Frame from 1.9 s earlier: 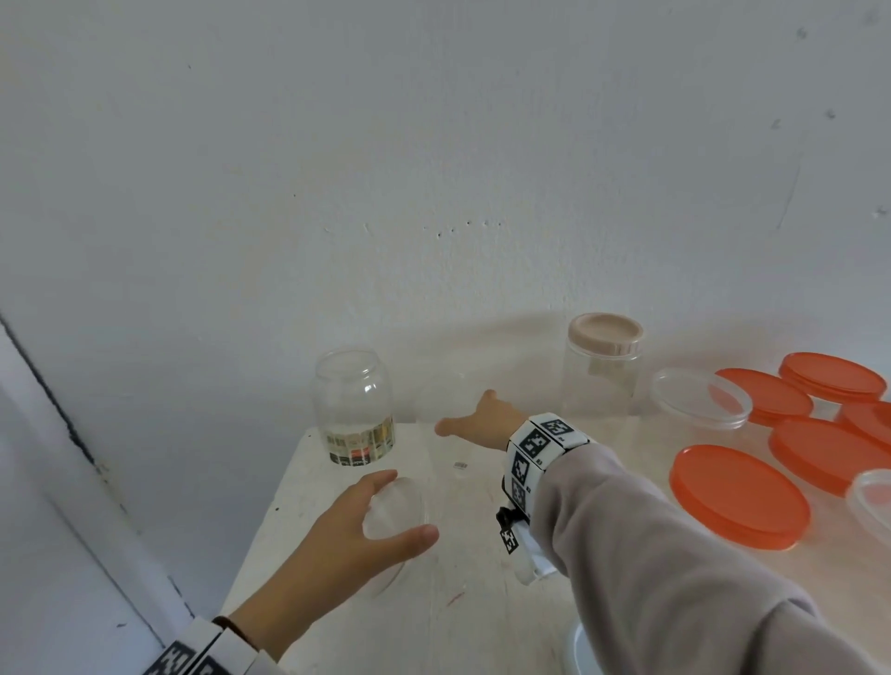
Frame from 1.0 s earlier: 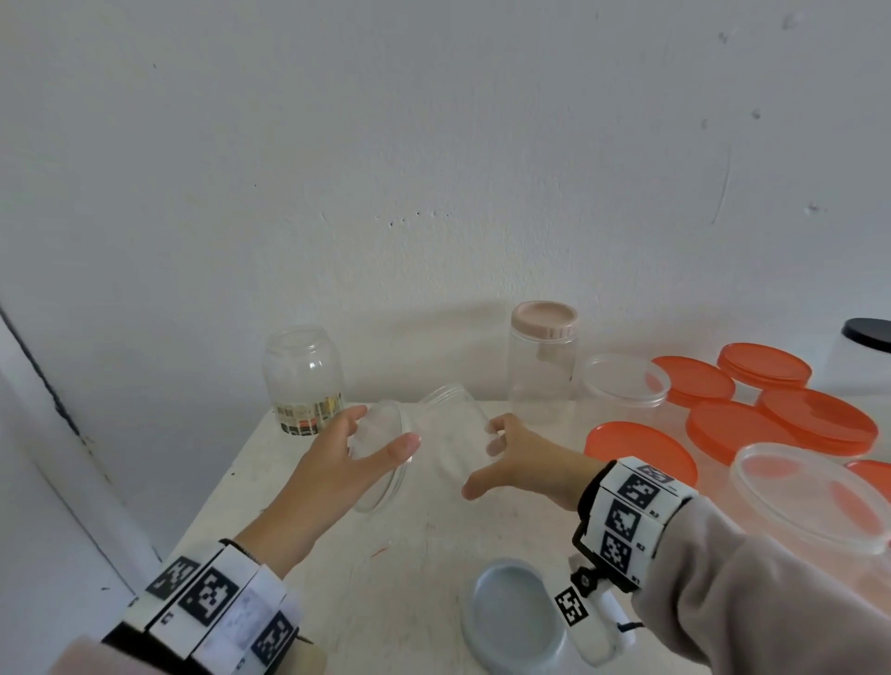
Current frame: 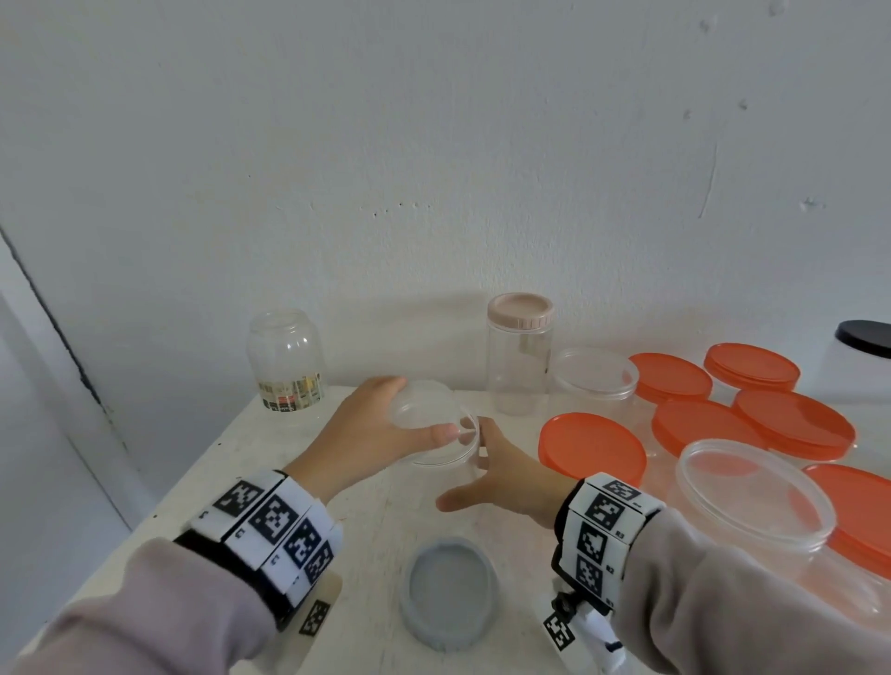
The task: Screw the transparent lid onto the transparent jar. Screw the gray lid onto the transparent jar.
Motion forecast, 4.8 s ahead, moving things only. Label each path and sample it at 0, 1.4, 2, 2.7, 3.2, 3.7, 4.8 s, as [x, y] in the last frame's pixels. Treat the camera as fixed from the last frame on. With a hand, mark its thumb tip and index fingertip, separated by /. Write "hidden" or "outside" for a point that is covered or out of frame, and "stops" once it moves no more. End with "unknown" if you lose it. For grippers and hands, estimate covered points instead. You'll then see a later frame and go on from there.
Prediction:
transparent lid: [429, 413] [424, 426] stops
small transparent jar: [443, 470] [410, 463] [389, 461] [391, 462] [396, 464] [400, 469] [372, 442]
left hand: [459, 428]/[414, 369] [445, 490]/[424, 404] [439, 495]/[428, 421] [438, 489]/[425, 411] [438, 491]/[416, 414] [438, 490]/[413, 414] [359, 395]/[362, 334]
right hand: [435, 503]/[461, 419] [411, 473]/[399, 387] [423, 480]/[389, 397] [400, 479]/[396, 395] [398, 474]/[384, 401] [387, 463]/[388, 399] [388, 458]/[394, 391]

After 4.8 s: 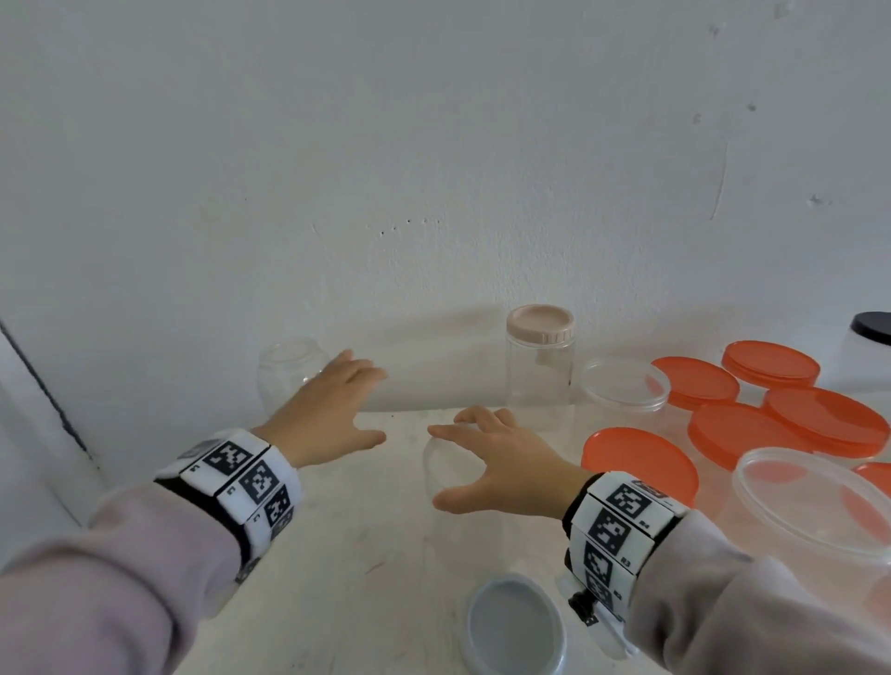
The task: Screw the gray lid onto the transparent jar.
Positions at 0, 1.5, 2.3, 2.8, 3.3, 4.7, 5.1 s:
transparent lid: [466, 463] [523, 426] stops
small transparent jar: [469, 509] [521, 471] stops
transparent jar with printed label: [291, 379] [312, 430] [358, 434] [388, 452] [426, 487] [412, 533] [411, 533]
gray lid: [514, 628] [514, 628] [491, 584] [524, 449] [488, 413] [428, 457] [431, 457]
left hand: [389, 428]/[384, 360] [296, 461]/[319, 353] [338, 495]/[316, 404] [384, 526]/[358, 461] [434, 585]/[425, 473] [444, 564]/[424, 454] [440, 564]/[424, 455]
right hand: [432, 496]/[426, 420] [461, 662]/[446, 544] [466, 633]/[456, 512] [485, 480]/[496, 377] [456, 450]/[459, 347] [371, 502]/[389, 410] [364, 478]/[407, 416]

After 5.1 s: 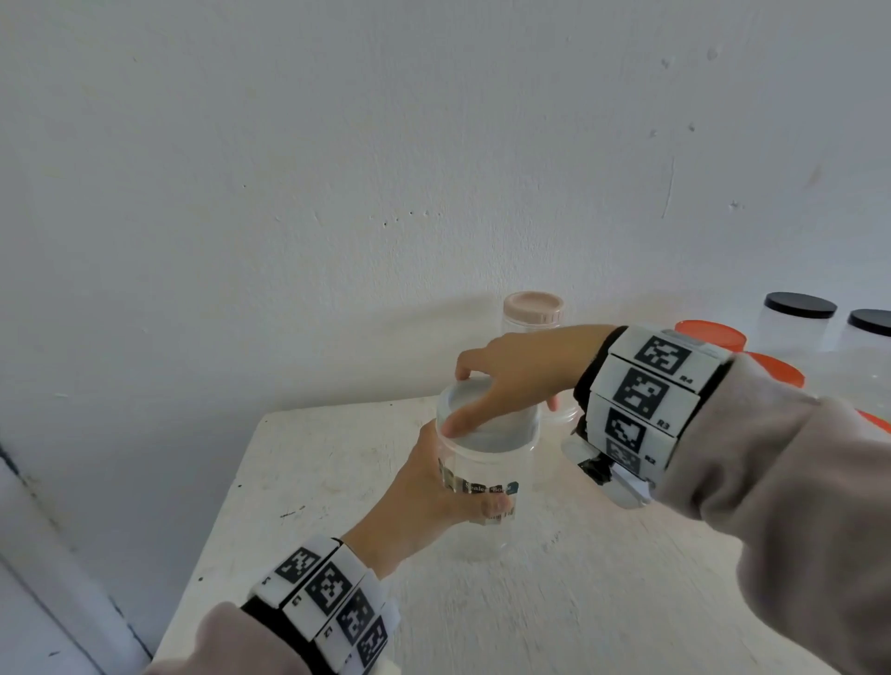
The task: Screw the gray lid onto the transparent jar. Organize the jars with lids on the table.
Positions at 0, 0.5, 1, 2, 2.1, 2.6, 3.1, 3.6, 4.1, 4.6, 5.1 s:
transparent jar with printed label: [483, 480] [483, 482] [482, 481] [480, 484] [470, 490] [429, 479] [382, 454] [347, 366] stops
gray lid: [487, 415] [487, 416] [482, 417] [493, 408] [481, 411] [436, 406] [362, 378] [339, 322] stops
tall jar with pink lid: [533, 317] [533, 317] [533, 317] [540, 332] [537, 334] [533, 336] [512, 343] [413, 356] [394, 356] stops
left hand: [511, 503]/[477, 415] [513, 506]/[479, 415] [514, 503]/[482, 415] [545, 419]/[481, 383] [526, 427]/[479, 379] [476, 421]/[458, 365] [399, 387]/[386, 341] [346, 347]/[350, 292] [341, 337]/[345, 300] [349, 338]/[332, 299] [362, 330]/[345, 285]
right hand: [439, 433]/[452, 384] [447, 444]/[440, 388] [440, 431]/[441, 384] [505, 312]/[527, 288] [504, 315]/[524, 289] [525, 323]/[531, 310] [490, 329]/[498, 298] [412, 341]/[401, 300] [400, 330]/[383, 299] [376, 335]/[398, 292] [390, 314]/[406, 268]

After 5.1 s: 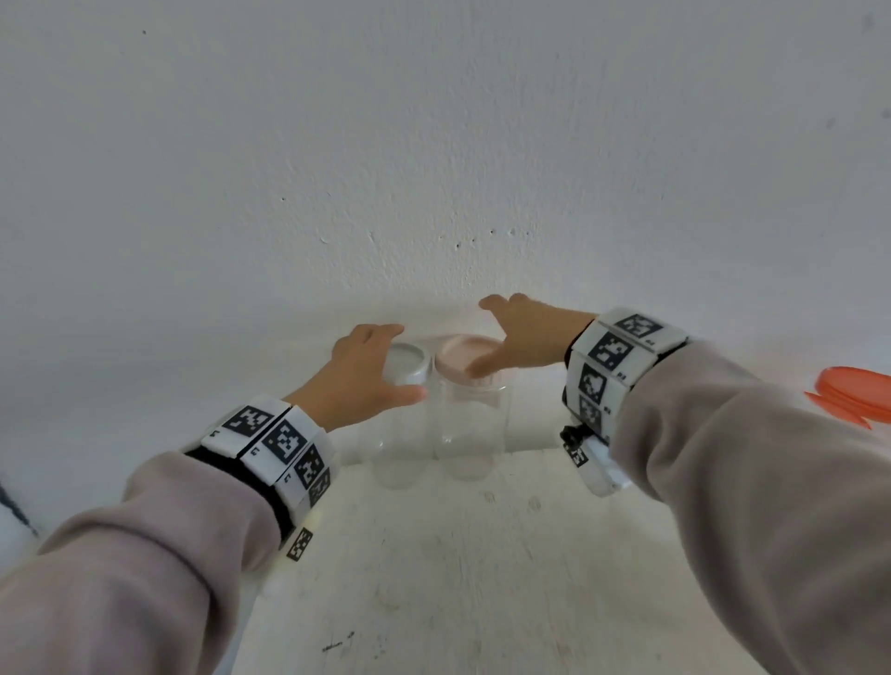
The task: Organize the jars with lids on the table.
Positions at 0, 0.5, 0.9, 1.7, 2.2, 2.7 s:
transparent lid: [686, 500] [686, 500] [683, 500] [573, 394] [562, 392] [562, 391]
small transparent jar: [670, 546] [670, 546] [668, 551] [564, 433] [556, 434] [556, 432]
small jar with clear lid: hidden [767, 446] [785, 433] [679, 419] [659, 418] [654, 417]
left hand: [430, 390]/[405, 324] [672, 504]/[643, 405] [733, 559]/[679, 438] [616, 418]/[554, 373] [590, 414]/[546, 378] [596, 410]/[544, 368]
right hand: [467, 370]/[483, 303] [673, 400]/[679, 350] [712, 459]/[701, 387] [631, 420]/[628, 367] [615, 415]/[623, 369] [610, 405]/[620, 355]

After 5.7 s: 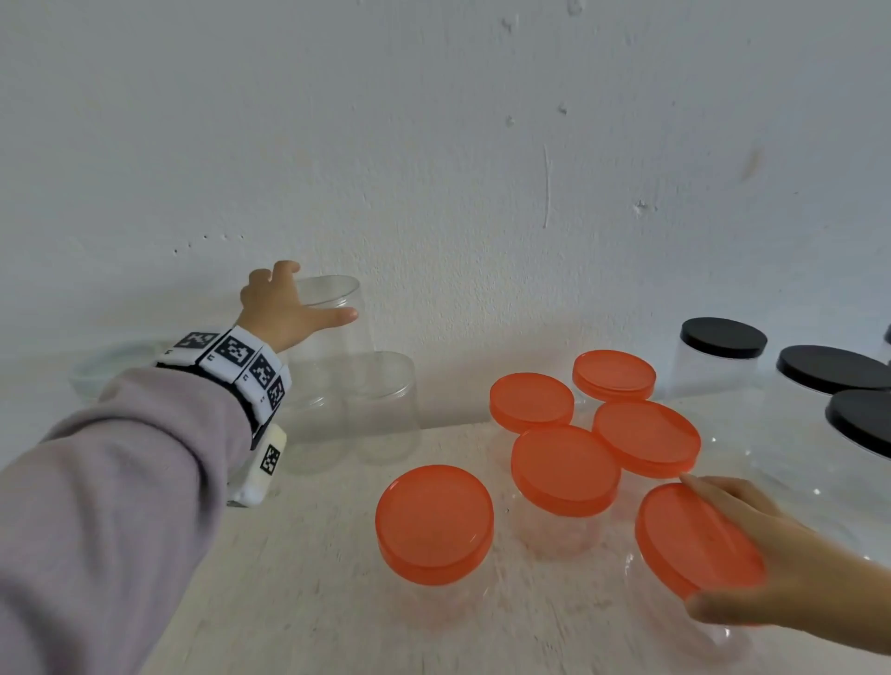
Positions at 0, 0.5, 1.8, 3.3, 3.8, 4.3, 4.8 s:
jar with orange lid: [436, 548] [442, 543] [463, 486] [447, 452] [450, 440] [461, 417] [459, 407]
jar with orange lid: hidden [687, 567] [455, 409] [444, 382] [447, 374] [458, 357] [456, 347]
jar with orange lid: [562, 493] [562, 493] [562, 493] [533, 360] [536, 360] [542, 347] [536, 338]
jar with orange lid: [529, 416] [529, 416] [529, 416] [529, 416] [530, 421] [535, 404] [532, 393]

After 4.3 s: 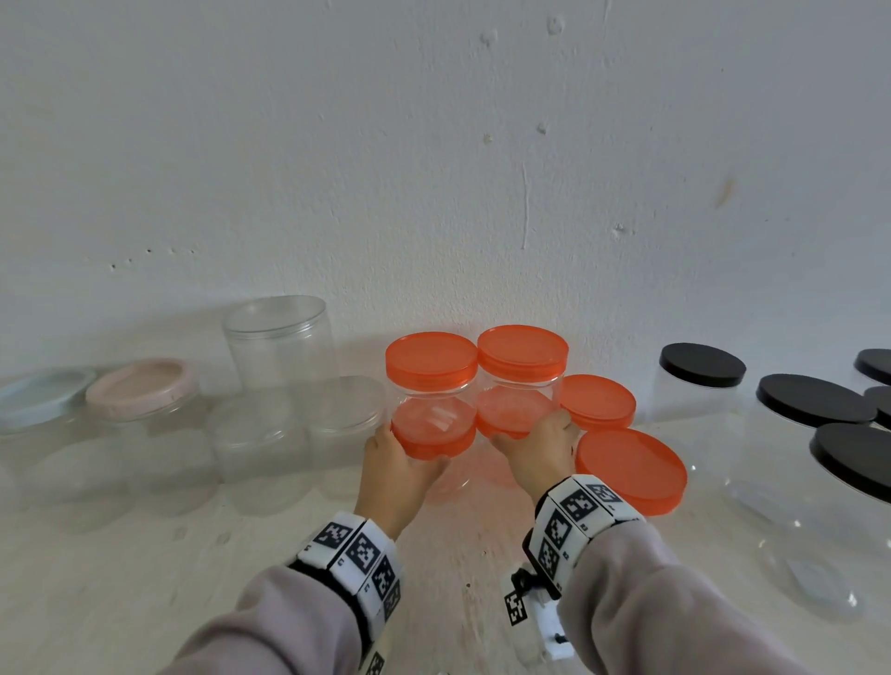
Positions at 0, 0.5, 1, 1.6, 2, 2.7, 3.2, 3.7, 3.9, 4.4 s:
jar with orange lid: [629, 488] [629, 488] [629, 488] [629, 488] [629, 488] [657, 486] [641, 357] [616, 360] [634, 362] [599, 363]
left hand: [449, 455]/[405, 421] [448, 435]/[397, 414] [440, 438]/[398, 414] [509, 470]/[480, 417] [625, 459]/[581, 408] [704, 492]/[603, 405] [675, 358]/[598, 301] [647, 365]/[584, 318] [657, 391]/[604, 341] [635, 416]/[563, 409]
right hand: [488, 430]/[551, 416] [490, 420]/[548, 405] [487, 429]/[541, 414] [586, 426]/[616, 380] [751, 405]/[783, 351] [884, 480]/[854, 417] outside/[856, 420] outside/[862, 421] outside/[855, 420] outside

